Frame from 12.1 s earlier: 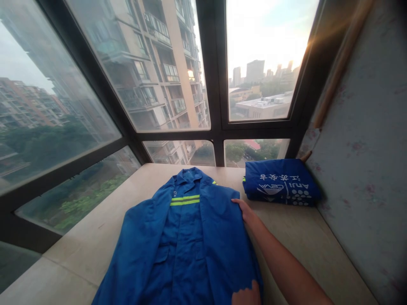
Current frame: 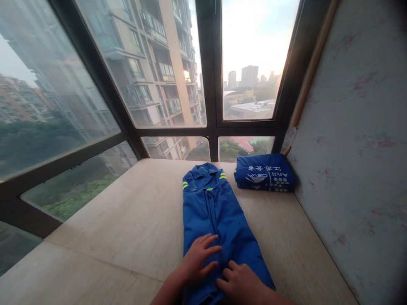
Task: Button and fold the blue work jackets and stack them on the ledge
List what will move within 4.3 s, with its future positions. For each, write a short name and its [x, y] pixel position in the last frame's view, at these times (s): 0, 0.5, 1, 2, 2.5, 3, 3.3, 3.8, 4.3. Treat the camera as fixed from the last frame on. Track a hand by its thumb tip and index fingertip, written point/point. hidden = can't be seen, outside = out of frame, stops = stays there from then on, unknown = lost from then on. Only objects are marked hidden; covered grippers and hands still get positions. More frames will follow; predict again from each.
blue work jacket with yellow stripes: [218, 237] [214, 231] [214, 223] [216, 226] [219, 232] [219, 234] [220, 234] [222, 237] [223, 242]
right hand: [221, 290]/[222, 285] [217, 245]/[216, 245] unknown

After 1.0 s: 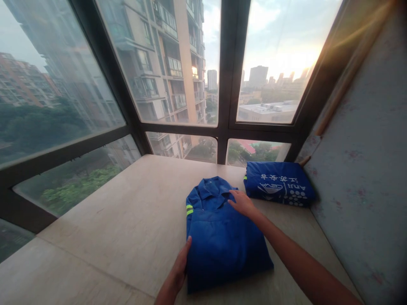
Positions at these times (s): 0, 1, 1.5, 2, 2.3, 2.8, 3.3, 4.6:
blue work jacket with yellow stripes: [223, 237] [225, 240] [227, 248] [227, 249] [229, 251] [230, 254] [232, 261] [228, 233]
left hand: [191, 237]/[200, 237] [193, 256]/[194, 256] [195, 274]/[190, 273] [189, 285]/[183, 272] [207, 253]/[213, 236] [209, 264]/[213, 245] [186, 279]/[205, 266] [196, 231]/[197, 226]

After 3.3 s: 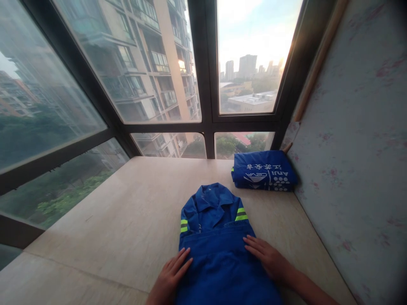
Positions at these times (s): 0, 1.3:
blue work jacket with yellow stripes: [219, 250] [214, 225]
left hand: [176, 272]/[193, 259] [183, 227]/[185, 222]
right hand: [260, 257]/[244, 246] [249, 209]/[243, 209]

